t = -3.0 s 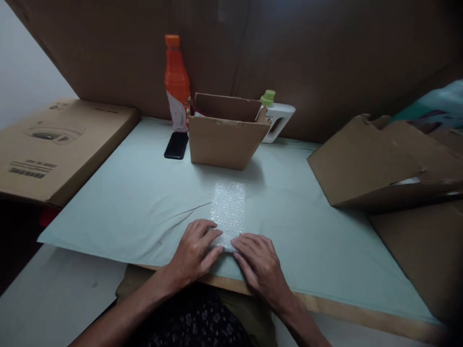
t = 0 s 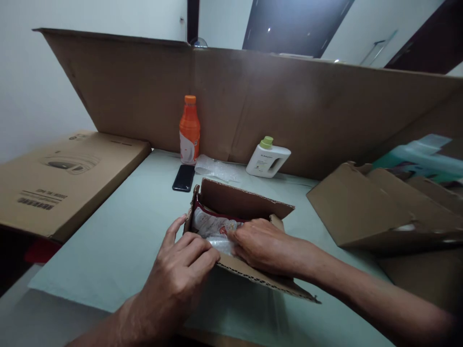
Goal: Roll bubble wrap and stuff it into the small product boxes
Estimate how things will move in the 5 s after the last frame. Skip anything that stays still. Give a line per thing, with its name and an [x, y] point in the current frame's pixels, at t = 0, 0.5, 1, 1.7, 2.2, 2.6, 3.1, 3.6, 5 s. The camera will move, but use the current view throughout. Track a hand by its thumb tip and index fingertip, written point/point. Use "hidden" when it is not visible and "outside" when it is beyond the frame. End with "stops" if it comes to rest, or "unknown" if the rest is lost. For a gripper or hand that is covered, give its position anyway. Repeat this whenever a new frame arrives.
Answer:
small open cardboard box with red-and-white pouch: [240, 241] [241, 240] [228, 232] [296, 245] outside outside outside stops
bubble wrap piece: [221, 247] [234, 246] [232, 239] [232, 239] hidden hidden hidden outside [281, 286]
left hand: [205, 254]/[220, 259] [199, 254]/[212, 240] [198, 256]/[188, 231] [260, 264]/[248, 243] [381, 318]/[361, 273] [401, 346]/[382, 286] outside outside/[356, 338] [285, 286]/[286, 271]
right hand: [236, 243]/[239, 254] [256, 235]/[257, 229] [252, 277]/[263, 240] [330, 305]/[329, 272] outside outside outside outside [397, 211]/[397, 220]

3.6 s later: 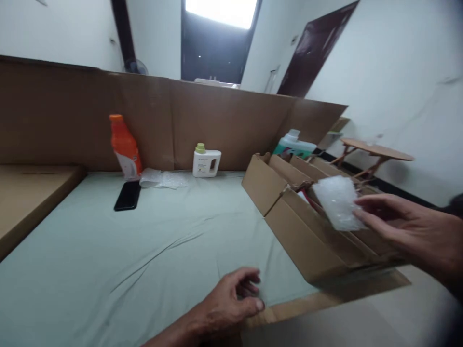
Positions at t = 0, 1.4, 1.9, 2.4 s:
bubble wrap piece: [338, 203] [222, 257] [220, 256] [212, 247]
left hand: [270, 307]/[264, 271] [221, 257]/[224, 245] [220, 258]/[223, 247] [212, 243]/[216, 239]
right hand: [340, 214]/[342, 208] [282, 178]/[283, 184] unknown

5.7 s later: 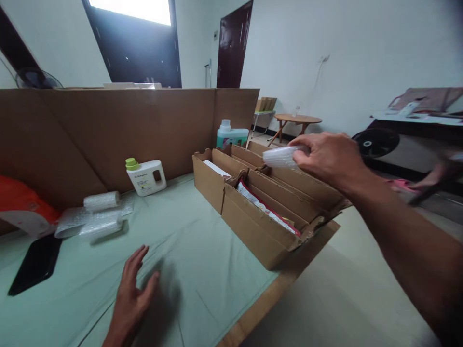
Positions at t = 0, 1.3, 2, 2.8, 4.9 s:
bubble wrap piece: [284, 156] [197, 266] [134, 259] [60, 250] [60, 250]
bubble wrap piece: hidden hidden hidden [295, 169] [167, 216]
left hand: [159, 268]/[149, 249] [167, 290]/[174, 272] [96, 208]/[99, 199] [171, 270]/[178, 262] [137, 232]/[144, 229]

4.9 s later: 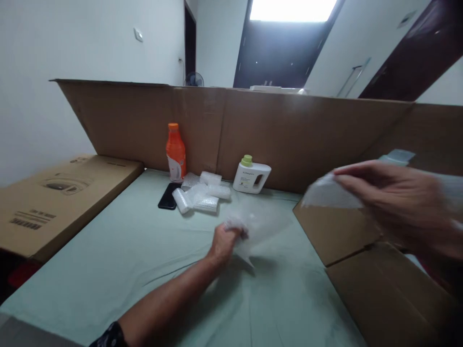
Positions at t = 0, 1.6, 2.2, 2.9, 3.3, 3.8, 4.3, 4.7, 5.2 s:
bubble wrap piece: [255, 227] [192, 186] stops
bubble wrap piece: [329, 193] [227, 205] stops
bubble wrap piece: hidden hidden [203, 181] [201, 180] [201, 180] [211, 177] stops
left hand: [241, 228]/[245, 228] [192, 234]/[198, 228] [185, 227]/[188, 214] [177, 221]/[169, 205] [179, 221]/[171, 204] [182, 223]/[181, 207] [181, 223]/[182, 208] [175, 204]/[168, 192] [165, 201]/[160, 189]

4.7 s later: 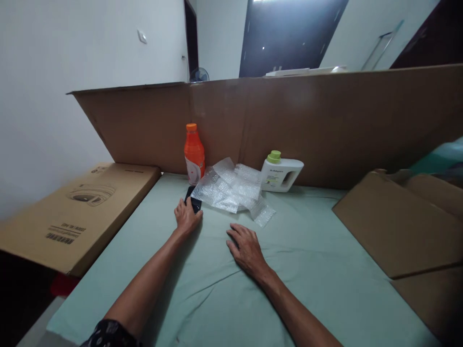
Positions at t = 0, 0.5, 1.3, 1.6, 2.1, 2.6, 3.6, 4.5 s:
small open cardboard box with red-and-white pouch: [434, 307] [434, 307] [434, 307] outside [294, 321] [253, 285] [255, 243] [255, 233]
bubble wrap piece: [260, 207] [260, 207] [260, 207] [260, 207] [260, 207] [260, 207] [251, 182] outside
black smartphone: [193, 199] [185, 197] stops
left hand: [198, 211]/[189, 198] [187, 208]/[180, 195] [226, 335]/[238, 305] outside/[250, 331] [204, 329]/[193, 276] [201, 328]/[195, 292] [217, 259]/[215, 254] [225, 304]/[210, 266]
right hand: [229, 241]/[224, 233] [229, 241]/[224, 234] [295, 281]/[290, 257] outside outside outside/[325, 316] [265, 174]/[262, 179] outside/[441, 300]

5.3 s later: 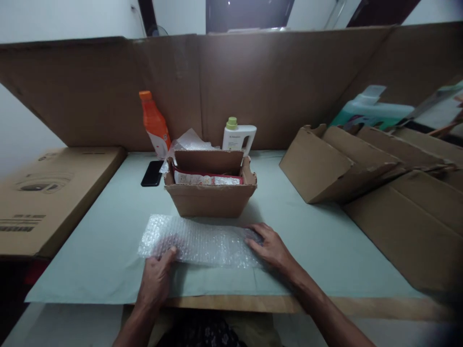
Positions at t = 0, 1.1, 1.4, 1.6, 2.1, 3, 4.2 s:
bubble wrap piece: [203, 242] [210, 239] [210, 239] [210, 239] [210, 239] [202, 244] [209, 255]
bubble wrap piece: hidden [207, 147] [238, 141] [247, 166] [291, 280] [225, 244] [220, 256]
left hand: [176, 242]/[179, 242] [180, 218]/[182, 210] [172, 210]/[173, 202] [173, 222]/[178, 207] [243, 281]/[249, 272] [184, 233]/[184, 219] [167, 244]/[166, 238]
right hand: [247, 235]/[242, 226] [219, 144]/[220, 144] [258, 139]/[258, 137] unknown

